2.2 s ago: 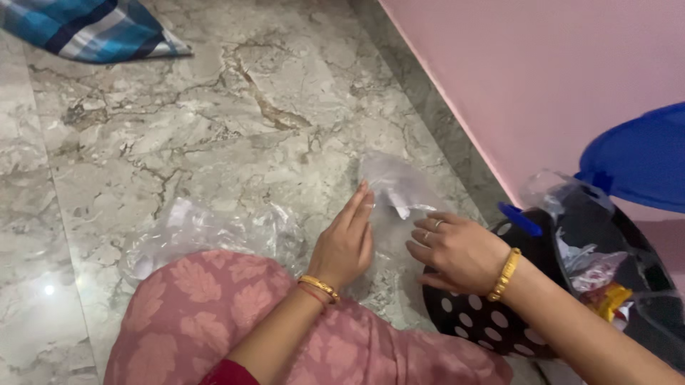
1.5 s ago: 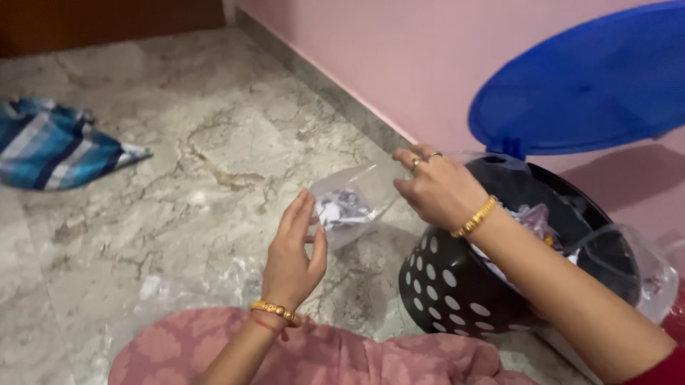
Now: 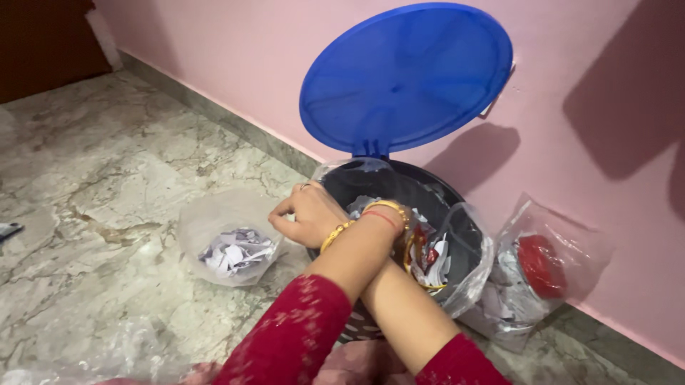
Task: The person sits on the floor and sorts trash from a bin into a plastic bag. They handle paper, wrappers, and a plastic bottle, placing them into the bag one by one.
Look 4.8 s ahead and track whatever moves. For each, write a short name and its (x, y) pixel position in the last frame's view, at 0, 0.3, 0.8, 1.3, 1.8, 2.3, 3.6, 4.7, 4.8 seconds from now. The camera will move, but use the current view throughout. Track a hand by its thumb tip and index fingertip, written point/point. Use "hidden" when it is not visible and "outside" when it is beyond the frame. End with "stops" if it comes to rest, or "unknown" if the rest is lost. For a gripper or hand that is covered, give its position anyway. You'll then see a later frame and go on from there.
small clear plastic bag: (232, 237) (235, 237) (231, 240) (233, 244) (240, 246) (236, 238) (244, 234) (262, 252) (257, 243)
bunch of white and purple paper: (412, 219) (418, 221) (420, 182) (259, 148) (251, 234) (245, 253) (274, 251) (268, 262) (268, 262)
left hand: (395, 239)/(396, 223) (405, 225)/(407, 216) (402, 182)/(407, 161) (250, 168)/(238, 144) (235, 221)/(231, 212) (238, 238)/(217, 234) (269, 265)/(259, 263) (233, 278)/(266, 222) (251, 256)/(258, 227)
right hand: (274, 221)/(275, 220) (277, 218)/(279, 218) (274, 220)/(278, 218) (279, 218)/(278, 215) (282, 222)/(272, 216) (279, 222)/(274, 216) (289, 224)/(260, 189) (262, 235)/(267, 187) (267, 231)/(256, 185)

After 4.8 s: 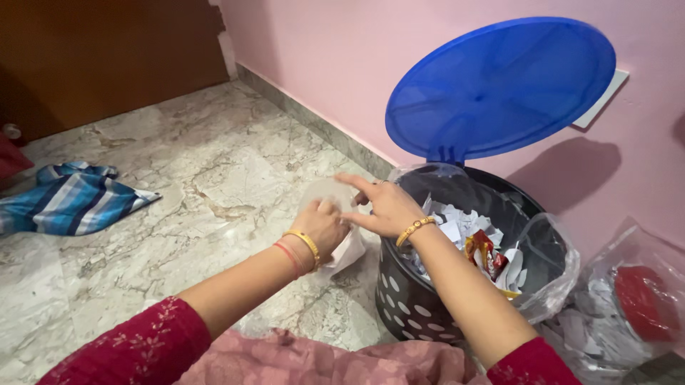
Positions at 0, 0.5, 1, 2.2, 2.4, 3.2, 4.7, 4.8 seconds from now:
small clear plastic bag: (337, 230) (329, 231) (326, 240) (335, 234) (342, 241) (332, 243) stops
bunch of white and purple paper: (345, 250) (312, 238) (344, 242) stops
handful of torn white paper scraps: (455, 222) (455, 222) (455, 222) (455, 222) (455, 222) (488, 233) (496, 211) (500, 204)
left hand: (330, 242)/(338, 218) (337, 258)/(342, 252) (323, 261)/(330, 253) (309, 262)/(331, 243) (324, 245)/(339, 231) (473, 233)/(484, 225) (487, 220)/(474, 214) (495, 215)/(484, 195)
right hand: (349, 219)/(342, 179) (350, 218)/(366, 218) (350, 220)/(372, 224) (357, 223)/(362, 221) stops

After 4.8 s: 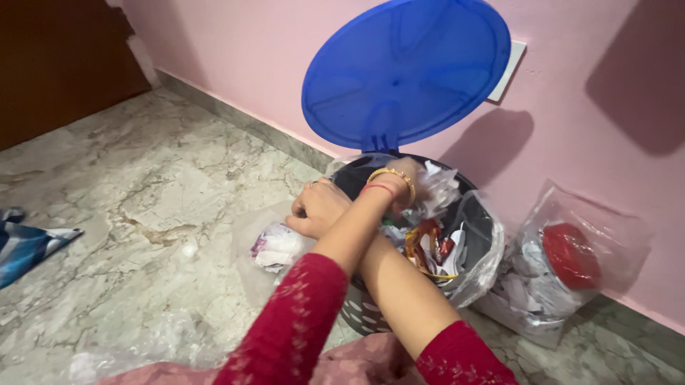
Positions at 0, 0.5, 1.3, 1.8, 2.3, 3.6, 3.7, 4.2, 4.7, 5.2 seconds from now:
small clear plastic bag: (273, 251) (273, 250) (285, 232) (281, 235) (278, 239) (269, 248) (266, 246) (274, 246) (286, 239) (254, 230)
handful of torn white paper scraps: (436, 187) (327, 152) (275, 228) (279, 236) (289, 235) (283, 238) (287, 238) (291, 240) (275, 232) (275, 232)
left hand: (432, 198)/(421, 180) (320, 163)/(323, 154) (275, 245)/(258, 214) (275, 252)/(271, 234) (281, 267)/(280, 267) (292, 272)/(290, 265) (288, 276)/(287, 268) (272, 277)/(277, 273) (252, 265)/(257, 263) (381, 215)/(399, 207)

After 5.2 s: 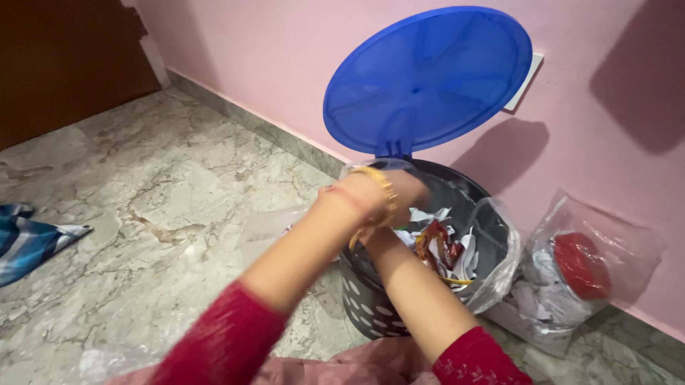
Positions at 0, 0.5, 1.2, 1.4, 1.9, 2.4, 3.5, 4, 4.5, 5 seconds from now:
small clear plastic bag: (273, 230) (281, 244) (279, 243) (281, 243) (281, 243) (281, 243) (300, 237) (311, 236) (306, 228) (280, 225)
crumpled white paper wad: hidden hidden hidden hidden (463, 220) (467, 156) (295, 237) (310, 234) (304, 229) hidden
red and yellow snack wrapper: (436, 248) (436, 248) (436, 248) (459, 255) (438, 246) stops
left hand: (399, 217)/(416, 209) (417, 233)/(423, 225) (423, 232)/(430, 222) (435, 245)/(443, 233) (452, 234)/(457, 221) (470, 167)/(478, 157) (282, 241)/(280, 220) (293, 254)/(295, 253) (302, 250)/(287, 256) (255, 215)/(255, 213)
right hand: (314, 224)/(323, 218) (312, 229)/(327, 226) (311, 224)/(327, 225) (311, 223)/(326, 225) (311, 223)/(328, 225) (313, 224)/(327, 221) (315, 227)/(324, 223) (316, 228)/(324, 223) (319, 221)/(325, 219) (310, 226)/(305, 156)

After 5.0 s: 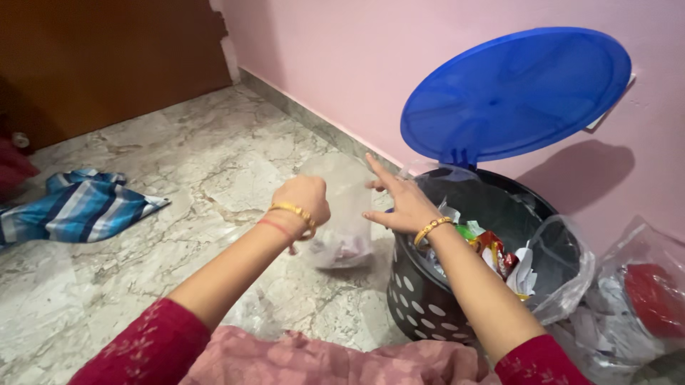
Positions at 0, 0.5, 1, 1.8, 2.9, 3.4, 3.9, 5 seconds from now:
small clear plastic bag: (338, 214) (336, 261) (343, 254) (316, 243) (322, 253) (320, 248) (303, 227) (318, 233)
red and yellow snack wrapper: (493, 252) (493, 252) (493, 252) (493, 252) (493, 252) (493, 252) (493, 252) (517, 273)
left hand: (316, 203)/(315, 201) (355, 203)/(366, 201) (343, 287)/(349, 285) (327, 263)/(343, 249) (322, 294)/(332, 295) (316, 249)/(338, 242) (490, 224)/(502, 210) (524, 211)/(513, 185)
right hand: (367, 217)/(369, 152) (365, 223)/(358, 168) (371, 218)/(361, 206) (363, 212)/(365, 197) (360, 239)/(357, 236) (360, 226)/(352, 223) (361, 222)/(357, 214) (363, 221)/(357, 217)

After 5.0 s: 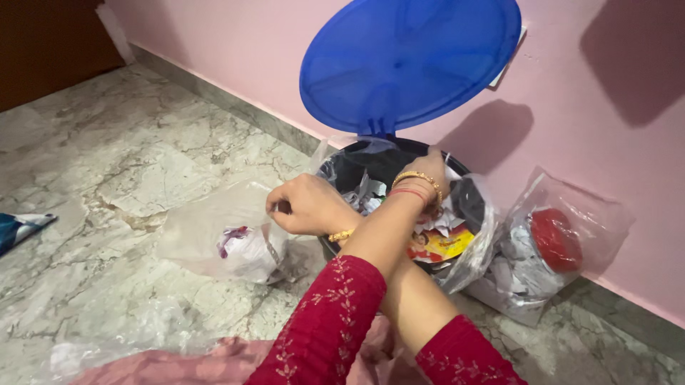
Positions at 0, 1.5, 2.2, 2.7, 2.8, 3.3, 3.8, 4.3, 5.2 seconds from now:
small clear plastic bag: (227, 235) (215, 231) (239, 244) (240, 245) (242, 245) (239, 241) (237, 233) (238, 234) (246, 235)
white paper piece: (441, 217) (337, 120) (232, 221) (246, 232) (251, 234) (252, 254) (266, 254) (263, 259) (272, 261)
red and yellow snack wrapper: (439, 244) (405, 210) stops
left hand: (442, 183)/(431, 157) (321, 119)/(319, 105) (229, 209)/(217, 204) (236, 226)/(240, 221) (234, 224)/(253, 207) (249, 241)/(255, 237) (259, 267)/(260, 266) (258, 259)/(258, 258) (281, 252)/(278, 253)
right hand: (278, 214)/(272, 211) (279, 220)/(280, 197) (283, 217)/(278, 213) (283, 219)/(277, 213) (283, 219)/(277, 214) (283, 218)/(277, 212) (284, 220)/(280, 216) (275, 223)/(283, 216) (273, 222)/(290, 217)

